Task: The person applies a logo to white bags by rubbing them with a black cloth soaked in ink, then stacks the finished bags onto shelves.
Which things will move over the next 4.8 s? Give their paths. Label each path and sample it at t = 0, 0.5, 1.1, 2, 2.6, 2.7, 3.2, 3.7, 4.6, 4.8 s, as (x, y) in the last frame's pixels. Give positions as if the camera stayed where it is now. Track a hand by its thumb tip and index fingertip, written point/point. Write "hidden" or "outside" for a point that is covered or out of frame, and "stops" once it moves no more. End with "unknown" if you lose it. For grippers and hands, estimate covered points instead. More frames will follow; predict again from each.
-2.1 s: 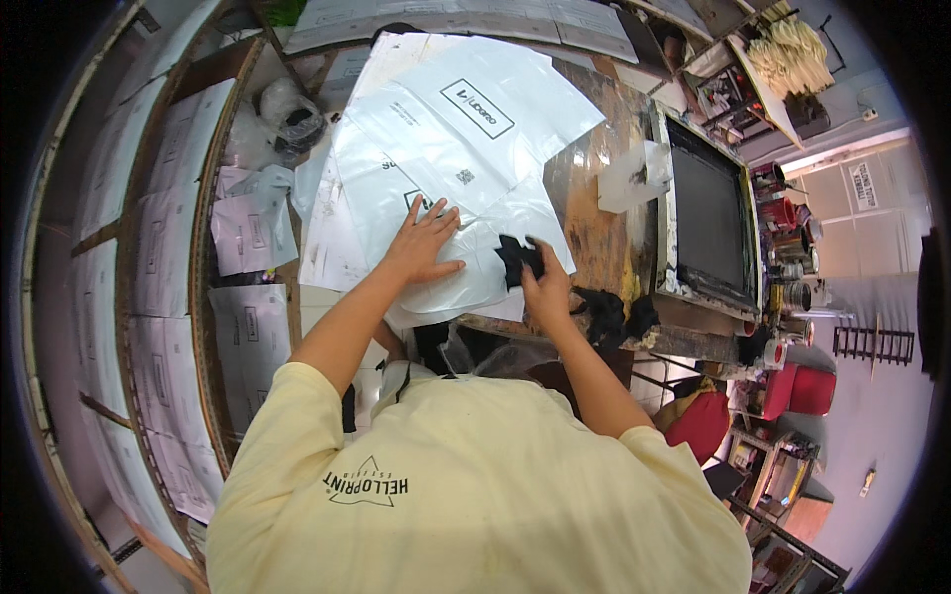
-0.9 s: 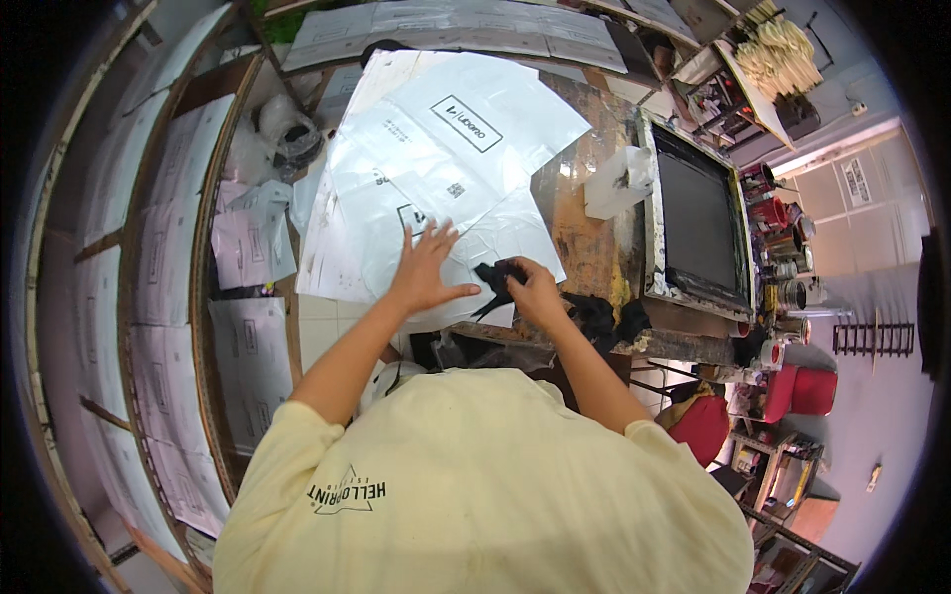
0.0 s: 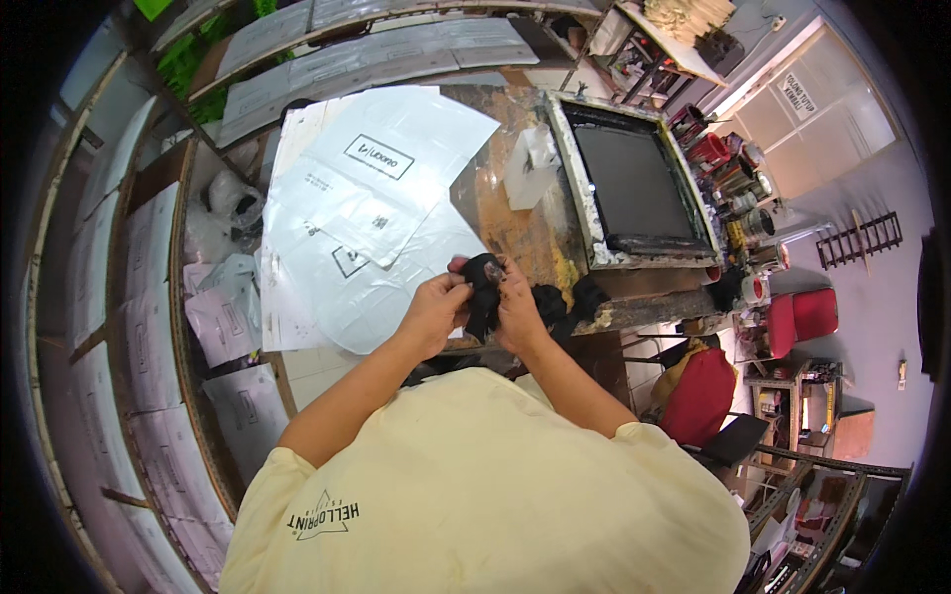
black cloth: (481, 290) (558, 122) (548, 127) (540, 208) (555, 118) (559, 134) (451, 206) (390, 270) (417, 260) (404, 263)
translucent plastic bottle: (530, 168) (530, 168) (524, 175) (503, 173) (530, 167) (532, 176) (539, 173) stops
left hand: (466, 285)/(472, 287) (405, 331)/(412, 336) (341, 390)/(355, 392) (331, 403)/(345, 406) (338, 385)/(346, 388) (347, 376)/(351, 377) (387, 302)/(368, 264) (392, 316)/(376, 257) (402, 315)/(376, 257) (403, 319)/(374, 261)
right hand: (490, 263)/(481, 254) (556, 134)/(557, 118) (527, 153)/(550, 126) (546, 185)/(534, 182) (542, 141)/(564, 114) (543, 152)/(561, 128) (457, 212)/(453, 199) (398, 277)/(392, 271) (419, 256)/(413, 242) (408, 258)/(396, 246)

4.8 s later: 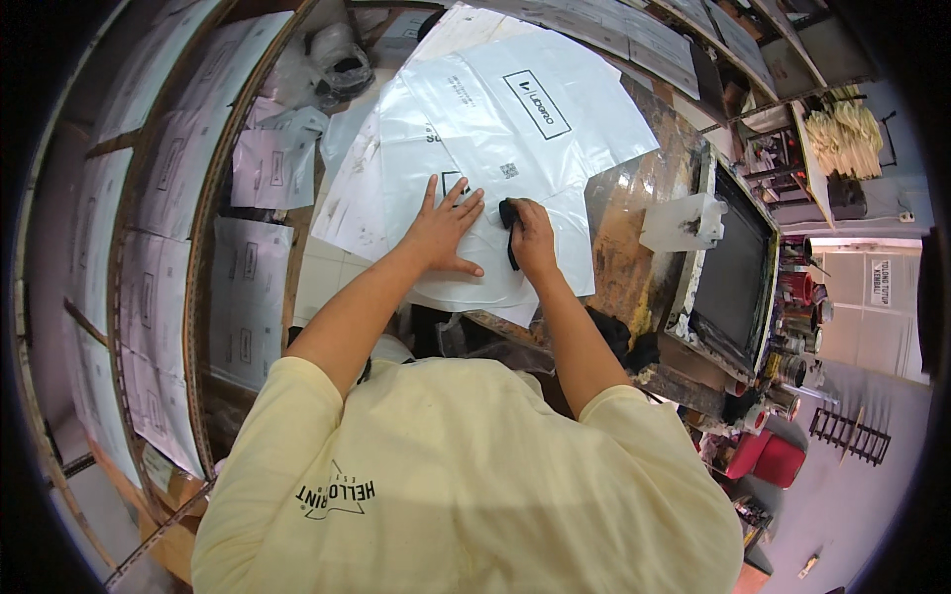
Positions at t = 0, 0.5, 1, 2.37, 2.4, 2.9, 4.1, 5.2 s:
black cloth: (510, 223) (513, 242) (507, 260) (483, 272) (501, 273) (529, 281) (572, 273) (588, 289)
white plastic bag with logo: (474, 217) (474, 217) (474, 217) (474, 217) (474, 217) (474, 217) (474, 217) (434, 196)
left hand: (479, 277)/(479, 202) (445, 328)/(426, 253) (394, 352)/(375, 320) (373, 366)/(360, 367) (372, 364)/(360, 364) (377, 342)/(367, 342) (400, 275)/(410, 277) (320, 238)/(328, 246)
right hand: (516, 220)/(512, 202) (520, 245)/(508, 228) (516, 260)/(502, 249) (495, 283)/(477, 268) (502, 280)/(484, 265) (533, 282)/(517, 269) (574, 280)/(567, 261) (596, 287)/(599, 270)

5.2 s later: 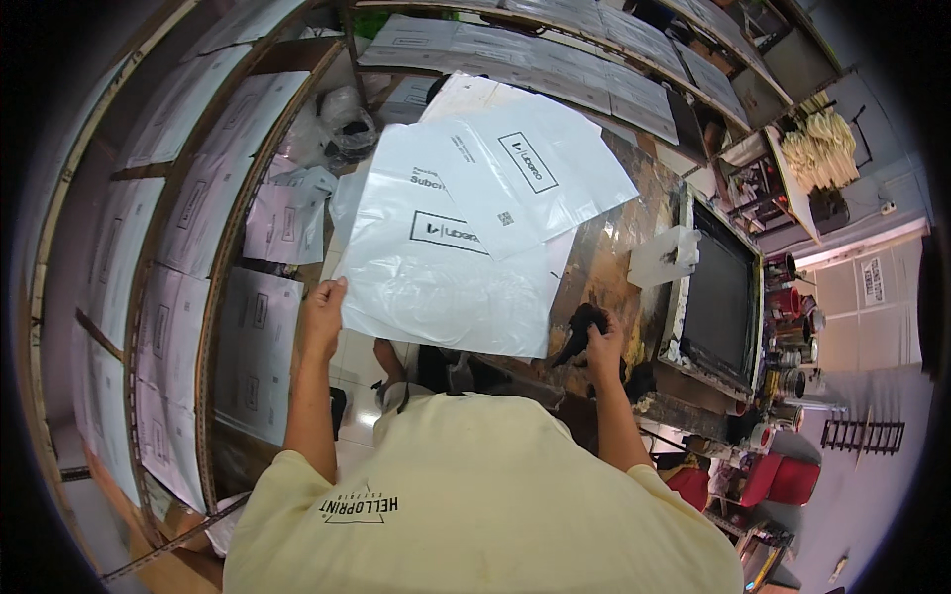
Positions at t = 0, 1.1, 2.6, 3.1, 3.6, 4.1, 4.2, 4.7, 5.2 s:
black cloth: (582, 327) (609, 364) (601, 372) (603, 369) (560, 319) (429, 217) (438, 219) (482, 223) (503, 231)
white plastic bag with logo: (443, 247) (469, 61) (501, 165) stops
left hand: (340, 282)/(347, 290) outside (436, 209)/(416, 188) (540, 266)/(523, 220) (491, 318)/(483, 282) (400, 419)/(393, 425) (390, 420)/(385, 426) (359, 407)/(350, 417) (334, 298)/(331, 304)
right hand: (590, 324)/(592, 309) (617, 363)/(626, 346) (606, 378)/(612, 362) (613, 381)/(619, 360) (566, 317)/(562, 298) (437, 224)/(427, 207) (443, 227)/(433, 209) (482, 227)/(485, 212) (496, 228)/(515, 221)

